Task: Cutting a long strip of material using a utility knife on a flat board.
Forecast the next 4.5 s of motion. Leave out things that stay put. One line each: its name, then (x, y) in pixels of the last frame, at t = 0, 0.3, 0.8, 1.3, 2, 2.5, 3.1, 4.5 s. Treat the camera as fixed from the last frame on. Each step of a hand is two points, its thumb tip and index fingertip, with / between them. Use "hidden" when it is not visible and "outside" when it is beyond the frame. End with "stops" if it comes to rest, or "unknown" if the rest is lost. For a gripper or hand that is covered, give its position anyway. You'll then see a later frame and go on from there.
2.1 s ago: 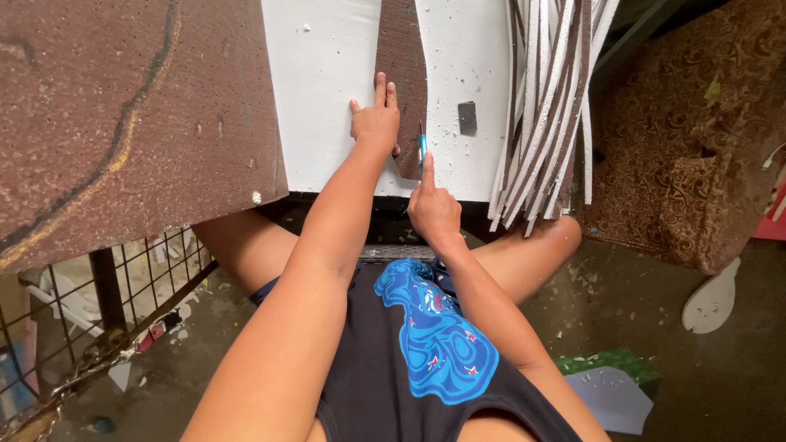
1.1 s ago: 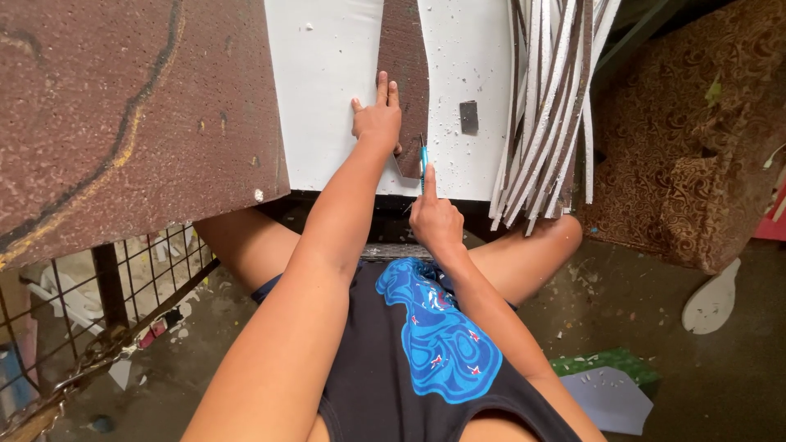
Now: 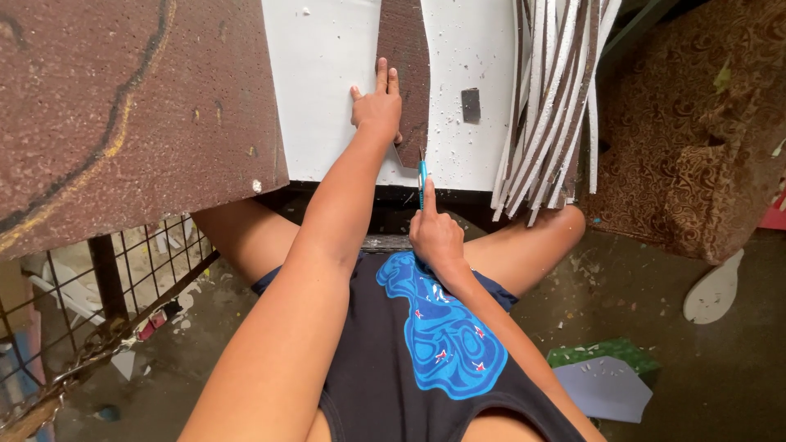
blue utility knife: (422, 176) (421, 182) (423, 213) (477, 155) (459, 33) outside outside outside
right hand: (420, 216)/(432, 179) (420, 222)/(431, 184) (429, 238)/(430, 203) (477, 178)/(476, 173) (462, 62)/(462, 51) outside outside (419, 6)/outside

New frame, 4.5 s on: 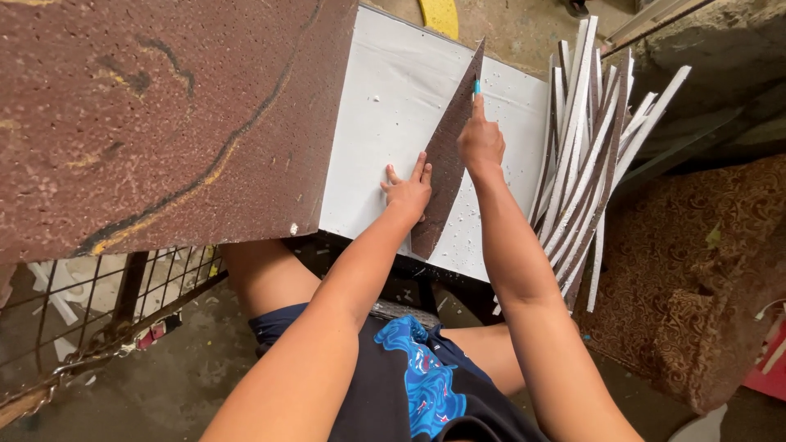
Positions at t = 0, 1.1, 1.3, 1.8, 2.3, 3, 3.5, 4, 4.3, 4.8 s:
blue utility knife: (476, 90) (468, 133) (465, 140) (462, 160) (460, 186) (455, 206) (454, 208) (463, 203) (462, 178) (465, 174)
tapered brown foam piece: (447, 153) (448, 153) (448, 152) (447, 153) (447, 154) (447, 155) (448, 155) (457, 149) (445, 131) (444, 127)
left hand: (417, 223)/(426, 167) (416, 221)/(425, 167) (416, 221)/(425, 167) (417, 221)/(426, 167) (417, 219)/(425, 167) (418, 218)/(425, 165) (422, 228)/(427, 164) (436, 189)/(441, 144) (434, 192)/(438, 150) (439, 200)/(436, 152)
right hand: (472, 125)/(478, 98) (461, 163)/(469, 139) (460, 169)/(468, 147) (456, 188)/(463, 166) (455, 214)/(460, 191) (451, 229)/(458, 207) (448, 238)/(457, 211) (457, 232)/(471, 205) (455, 206)/(470, 180) (461, 198)/(471, 172)

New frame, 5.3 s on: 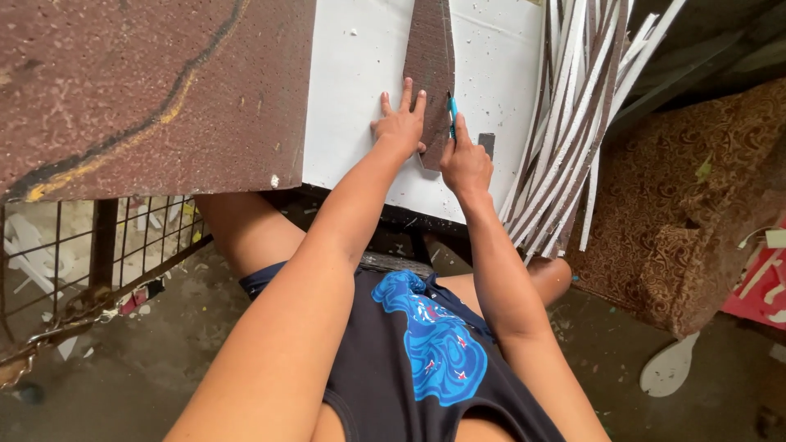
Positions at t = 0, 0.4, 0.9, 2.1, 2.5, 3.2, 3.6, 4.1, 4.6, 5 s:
blue utility knife: (453, 115) (451, 135) (446, 158) (466, 154) (460, 149) (490, 64) (467, 26) (463, 17) (460, 32) (455, 125)
tapered brown foam piece: (430, 65) (431, 65) (429, 65) (434, 86) (431, 105) stops
left hand: (424, 149)/(421, 92) (424, 150)/(421, 92) (422, 149)/(421, 91) (406, 178)/(417, 124) (410, 164)/(414, 116) stops
right hand: (452, 141)/(459, 113) (449, 164)/(457, 135) (443, 187)/(452, 158) (464, 176)/(463, 168) (457, 169)/(456, 161) (485, 86)/(486, 78) (465, 48)/(464, 42) (464, 46)/(468, 17) (462, 64)/(464, 37) (452, 145)/(455, 124)

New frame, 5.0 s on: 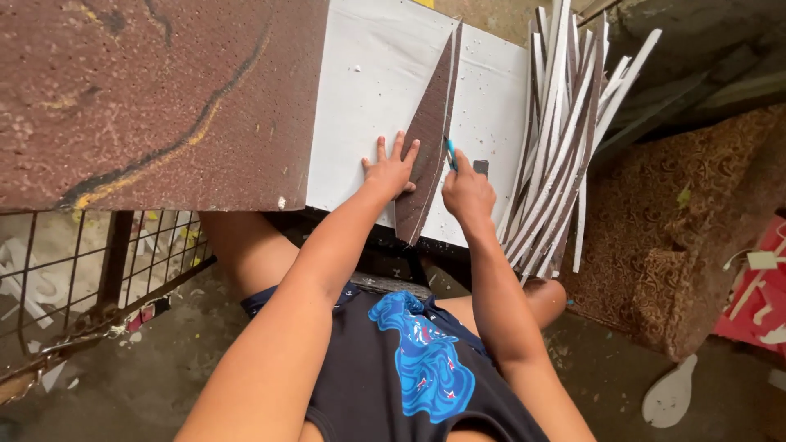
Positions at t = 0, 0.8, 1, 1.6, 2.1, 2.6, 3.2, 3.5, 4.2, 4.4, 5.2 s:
blue utility knife: (451, 153) (490, 171) (511, 176) (596, 164) (617, 161) (455, 167) (463, 155) (463, 145) (439, 50) stops
tapered brown foam piece: (427, 138) (437, 156) (426, 144) (425, 133) (421, 130) (419, 126) (420, 130) (417, 127) stops
thin brown and white foam strip: (448, 123) (471, 143) (490, 145) (580, 158) hidden hidden hidden hidden hidden hidden hidden
left hand: (411, 189)/(415, 144) (424, 180)/(406, 154) (415, 169)/(398, 145) (413, 156)/(401, 134) (404, 157)/(394, 132) (399, 152)/(388, 127) (411, 151)/(408, 103) (415, 151)/(405, 109) stops
right hand: (448, 172)/(451, 153) (463, 178)/(467, 186) (484, 180)/(487, 188) (573, 180)/(582, 185) (587, 176)/(597, 182) (437, 182)/(442, 182) (446, 176)/(449, 170) (451, 172)/(453, 160) (436, 84)/(445, 51) stops

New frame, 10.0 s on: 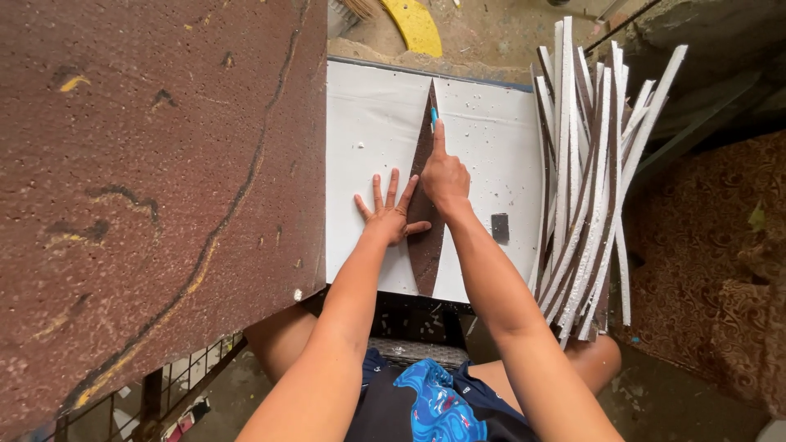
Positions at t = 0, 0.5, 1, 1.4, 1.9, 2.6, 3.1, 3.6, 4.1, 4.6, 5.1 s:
blue utility knife: (435, 117) (435, 120) (436, 124) (437, 127) (437, 131) (438, 137) (439, 141) (439, 144) (438, 148) (438, 149) (438, 154)
right hand: (437, 161)/(440, 120) (436, 164)/(439, 124) (438, 168)/(441, 130) (436, 171)/(440, 131) (435, 175)/(441, 135) (439, 179)/(443, 141) (439, 183)/(443, 145) (439, 185)/(443, 148) (438, 189)/(442, 151) (438, 191)/(442, 154) (437, 196)/(442, 158)

